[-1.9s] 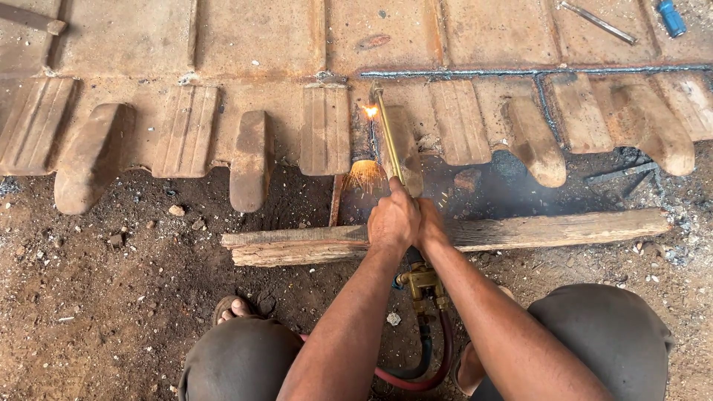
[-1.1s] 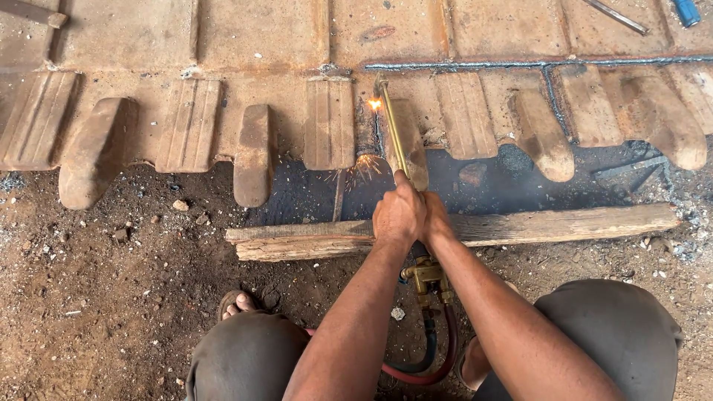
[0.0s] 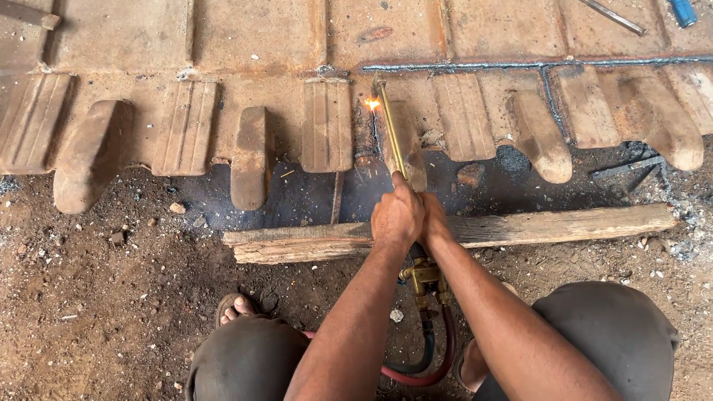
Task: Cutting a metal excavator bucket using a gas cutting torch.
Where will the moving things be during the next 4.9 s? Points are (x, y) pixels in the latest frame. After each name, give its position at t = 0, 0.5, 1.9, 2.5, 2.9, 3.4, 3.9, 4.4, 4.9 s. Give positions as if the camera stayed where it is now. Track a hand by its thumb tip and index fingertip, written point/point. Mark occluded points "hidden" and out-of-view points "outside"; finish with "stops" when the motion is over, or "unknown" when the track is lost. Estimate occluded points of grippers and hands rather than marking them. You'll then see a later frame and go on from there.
brass gas cutting torch: (403, 186) (403, 186) (403, 183) (402, 183) (401, 187) (405, 172) (396, 157) (476, 153) (523, 146)
left hand: (414, 192)/(397, 183) (412, 192)/(395, 183) (413, 190)/(398, 179) (414, 187)/(397, 178) (414, 194)/(397, 183) (418, 179)/(392, 184) (352, 201)/(353, 137) (223, 160)/(222, 127) (293, 176)/(312, 97)
right hand: (408, 201)/(401, 208) (409, 200)/(401, 207) (407, 196)/(401, 202) (407, 193)/(399, 200) (411, 188)/(398, 190) (403, 203)/(401, 196) (377, 234)/(377, 203) (437, 212)/(448, 183) (479, 198)/(482, 173)

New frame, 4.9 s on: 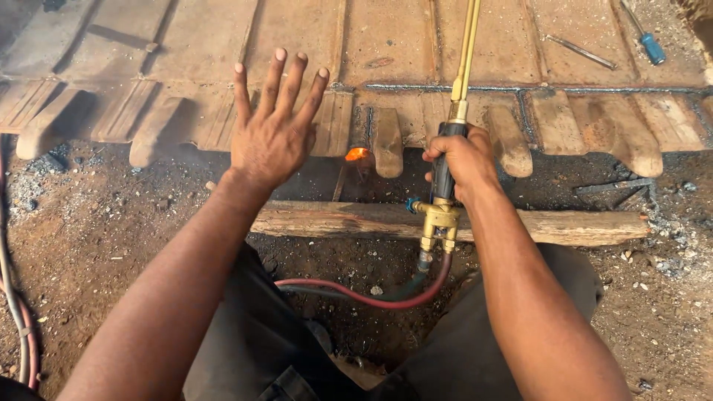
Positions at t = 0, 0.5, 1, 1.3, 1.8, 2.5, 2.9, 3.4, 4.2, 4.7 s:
brass gas cutting torch: (458, 114) (426, 135) (434, 127) (485, 136) (559, 173) (455, 154) (459, 126) (434, 154) (423, 172) (421, 178)
left hand: (310, 125)/(322, 71) (313, 120)/(302, 64) (316, 134)/(286, 85) (317, 172)/(291, 118) unknown
right hand: (432, 149)/(436, 136) (411, 171)/(415, 165) (418, 160)/(421, 153) (458, 161)/(464, 147) (526, 189)/(524, 180) (435, 189)/(438, 175) (440, 163)/(441, 148) (430, 178)/(428, 179) (426, 198)/(429, 198) (425, 198)/(426, 205)

